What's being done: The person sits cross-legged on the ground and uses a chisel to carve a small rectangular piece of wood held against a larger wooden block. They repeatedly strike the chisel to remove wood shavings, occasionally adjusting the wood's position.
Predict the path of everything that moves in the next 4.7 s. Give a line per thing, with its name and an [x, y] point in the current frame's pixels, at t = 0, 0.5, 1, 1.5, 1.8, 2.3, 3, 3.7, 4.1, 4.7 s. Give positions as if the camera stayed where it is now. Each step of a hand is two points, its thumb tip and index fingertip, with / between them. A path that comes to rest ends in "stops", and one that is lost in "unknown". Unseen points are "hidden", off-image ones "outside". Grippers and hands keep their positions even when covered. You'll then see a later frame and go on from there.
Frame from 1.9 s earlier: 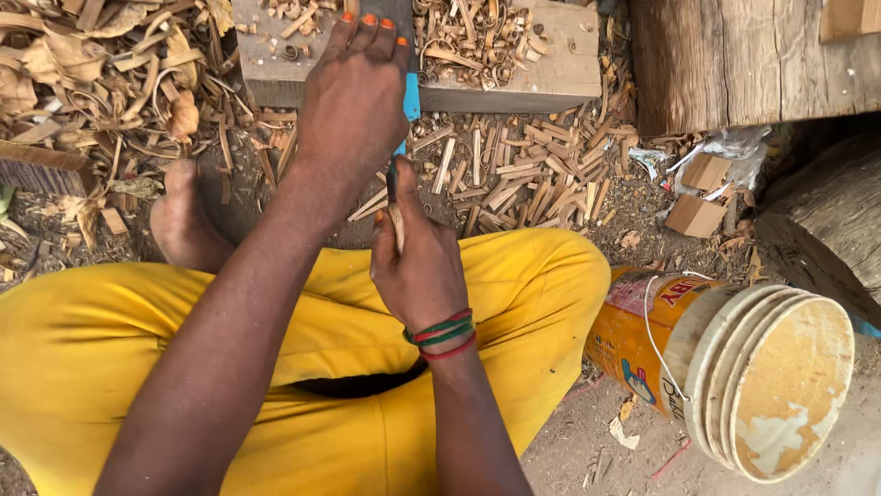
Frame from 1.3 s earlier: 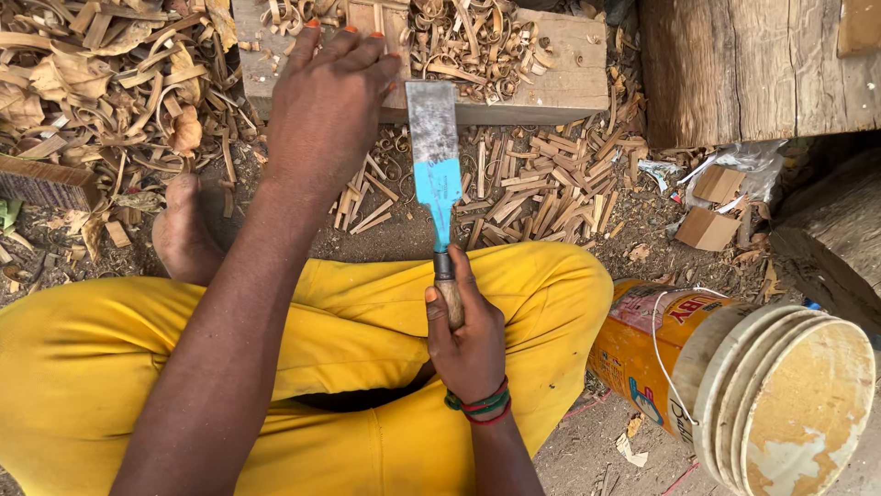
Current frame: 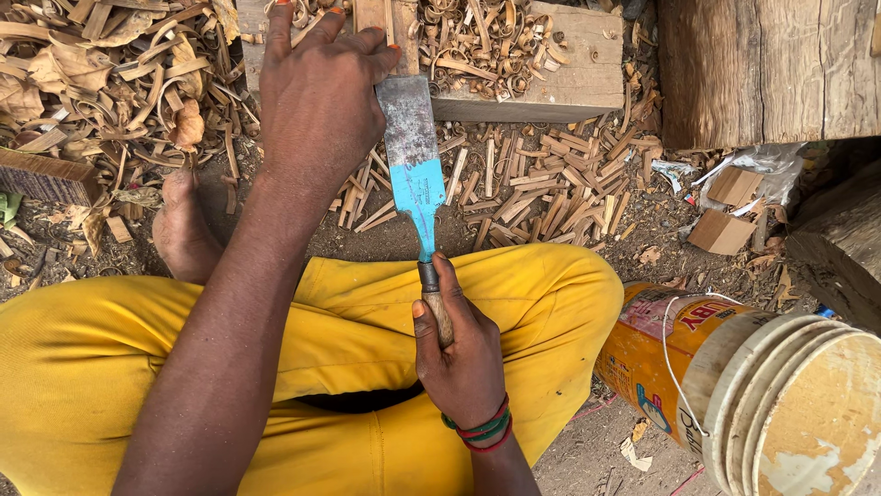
blue wide-blade chisel with wooden handle: [421, 201] [420, 201] [415, 201] [415, 200] [414, 201] [413, 201] [414, 201] [414, 199] [410, 203] [386, 136]
left hand: [356, 79]/[393, 55] [361, 83]/[390, 58] [358, 88]/[388, 59] [359, 84]/[389, 60] [359, 88]/[389, 59] [362, 89]/[388, 60] [368, 91]/[389, 58] [358, 90]/[386, 59] [410, 171]/[410, 138] [389, 115]/[388, 87]
right hand: [418, 305]/[437, 258] [416, 308]/[433, 257] [414, 310]/[432, 257] [415, 310]/[433, 258] [414, 310]/[431, 257] [414, 309]/[431, 259] [414, 310]/[431, 258] [415, 299]/[427, 253] [406, 301]/[421, 250] [388, 223]/[401, 176]

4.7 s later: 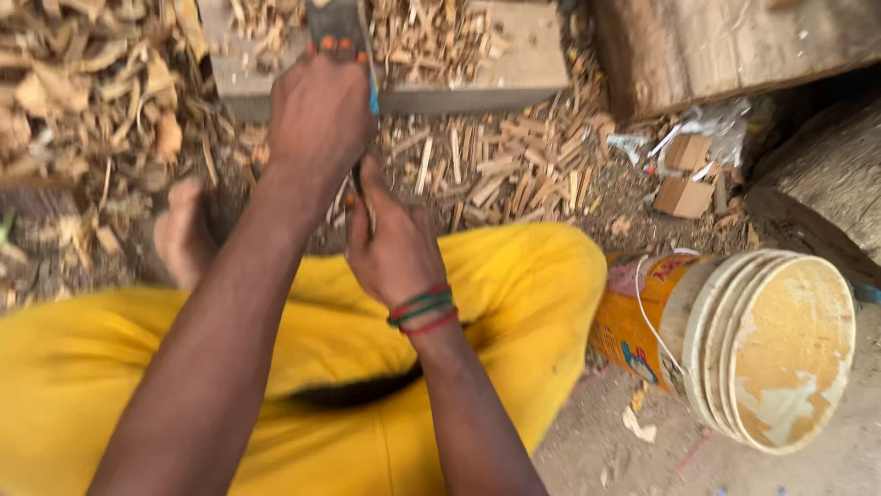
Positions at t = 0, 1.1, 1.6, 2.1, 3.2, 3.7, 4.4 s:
blue wide-blade chisel with wooden handle: [352, 110] [404, 171] [395, 163] [392, 155] [389, 166] [387, 162] [370, 105]
small thin wooden strip: hidden [348, 5] [346, 5] outside hidden [353, 24] hidden
left hand: [354, 91]/[352, 64] [347, 71]/[353, 34] [320, 47]/[351, 30] [331, 73]/[356, 35] [331, 64]/[355, 36] [381, 137]/[379, 106] [349, 97]/[363, 41]
right hand: [361, 194]/[370, 147] [409, 269]/[423, 225] [400, 264]/[413, 208] [399, 259]/[411, 202] [401, 269]/[410, 217] [390, 265]/[402, 206] [351, 203]/[366, 143]

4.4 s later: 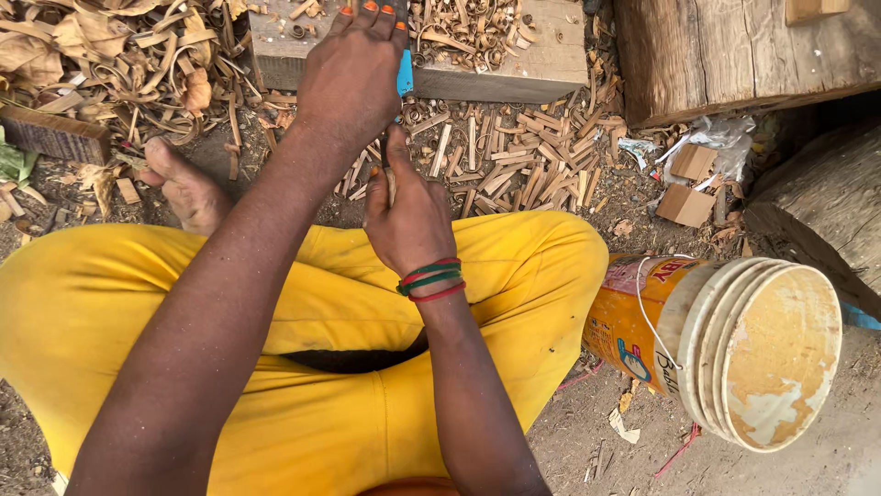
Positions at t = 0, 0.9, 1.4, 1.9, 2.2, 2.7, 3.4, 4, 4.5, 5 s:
blue wide-blade chisel with wooden handle: [398, 85] [432, 130] [432, 131] [448, 63] [469, 125] [427, 145] [429, 149] [430, 154] [414, 149] [408, 146]
left hand: [377, 80]/[394, 29] [391, 50]/[389, 31] [376, 46]/[388, 24] [379, 45]/[385, 28] [383, 47]/[388, 21] [374, 46]/[381, 31] [363, 36]/[382, 32] [362, 35]/[386, 30] [348, 46]/[387, 28] [350, 46]/[387, 32]
right hand: [376, 173]/[393, 118] [426, 217]/[441, 179] [426, 215]/[441, 179] [449, 162]/[468, 113] [450, 216]/[473, 174] [426, 236]/[444, 192] [425, 246]/[443, 193] [425, 251]/[443, 200] [416, 251]/[432, 198] [412, 247]/[426, 197]

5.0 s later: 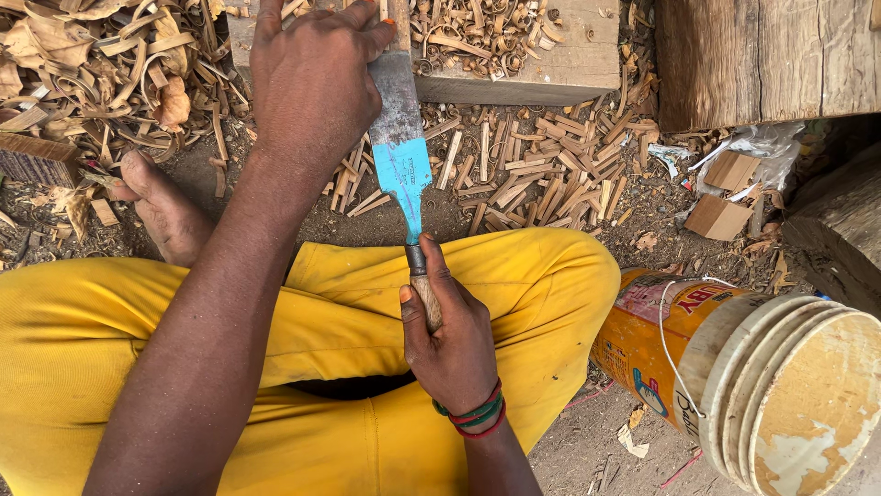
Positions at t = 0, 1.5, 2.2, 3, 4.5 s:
blue wide-blade chisel with wooden handle: [405, 180] [410, 169] [390, 128] [427, 190] [414, 142]
left hand: [342, 59]/[384, 42] [346, 39]/[377, 18] [408, 95]/[407, 74] [370, 62]/[384, 22] [395, 113]/[398, 68]
right hand: [407, 293]/[424, 237] [418, 267]/[427, 218] [384, 224]/[401, 174] [427, 285]/[438, 240] [410, 247]/[417, 196]

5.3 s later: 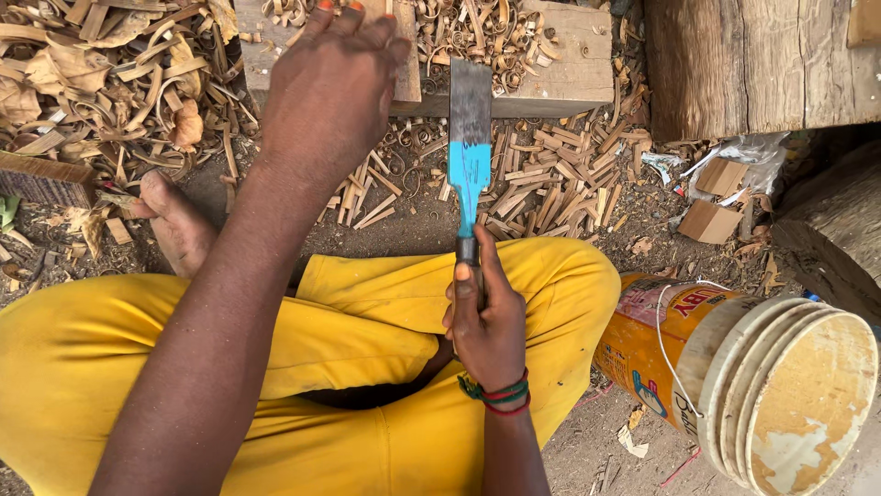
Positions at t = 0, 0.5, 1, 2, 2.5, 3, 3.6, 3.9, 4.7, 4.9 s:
blue wide-blade chisel with wooden handle: [469, 179] [450, 185] [454, 183] [428, 182] [417, 144] [436, 131] [446, 182] [443, 181] stops
small thin wooden strip: [390, 8] [391, 16] hidden hidden hidden [397, 48] [390, 34] stops
left hand: [381, 78]/[398, 47] [382, 72]/[399, 49] [393, 83]/[402, 60] [360, 82]/[395, 17] [407, 133]/[408, 82] [358, 64]/[387, 27] [386, 80]/[388, 63] [374, 73]/[389, 48] [377, 65]/[385, 53] [374, 72]/[385, 61]
right hand: [458, 268]/[473, 224] [450, 274]/[462, 235] [454, 273]/[465, 232] [436, 275]/[445, 233] [420, 241]/[428, 191] [433, 224]/[449, 179] [444, 273]/[457, 232] [433, 279]/[454, 228] [431, 280]/[453, 229] [433, 281]/[450, 235]

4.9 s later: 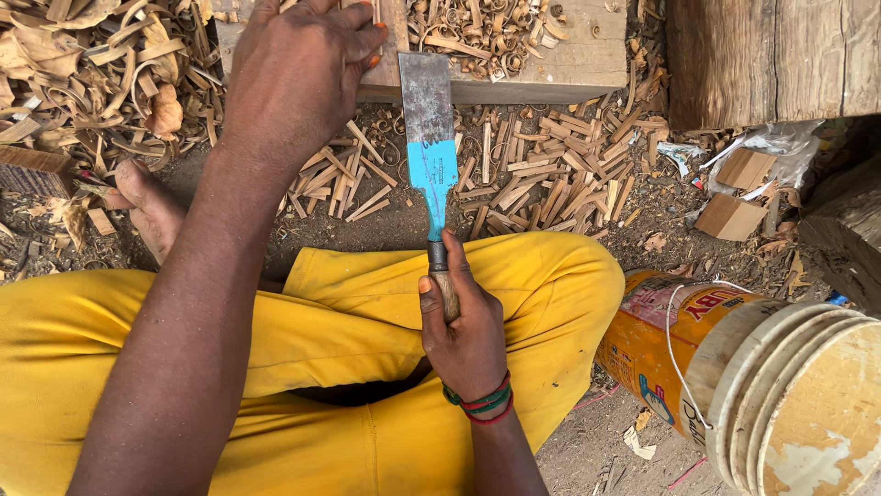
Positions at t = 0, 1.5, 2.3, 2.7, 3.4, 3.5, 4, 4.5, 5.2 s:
blue wide-blade chisel with wooden handle: [434, 179] [413, 177] [404, 103] [461, 175] [436, 178] [436, 185] [416, 183] [414, 151] [398, 103]
small thin wooden strip: [377, 12] [373, 9] outside outside outside [380, 2] outside outside hidden
left hand: [364, 57]/[375, 44] [364, 86]/[397, 43] [361, 59]/[390, 4] [378, 68]/[393, 37] [360, 62]/[385, 35] [352, 68]/[383, 40] [352, 72]/[382, 35] [375, 97]/[385, 84] [348, 59]/[394, 3]
right hand: [426, 282]/[444, 233] [412, 287]/[433, 227] [400, 223]/[423, 160] [443, 277]/[466, 231] [420, 284]/[448, 231] [425, 289]/[449, 238] [416, 289]/[433, 236] [403, 263]/[422, 198] [394, 214]/[417, 147]

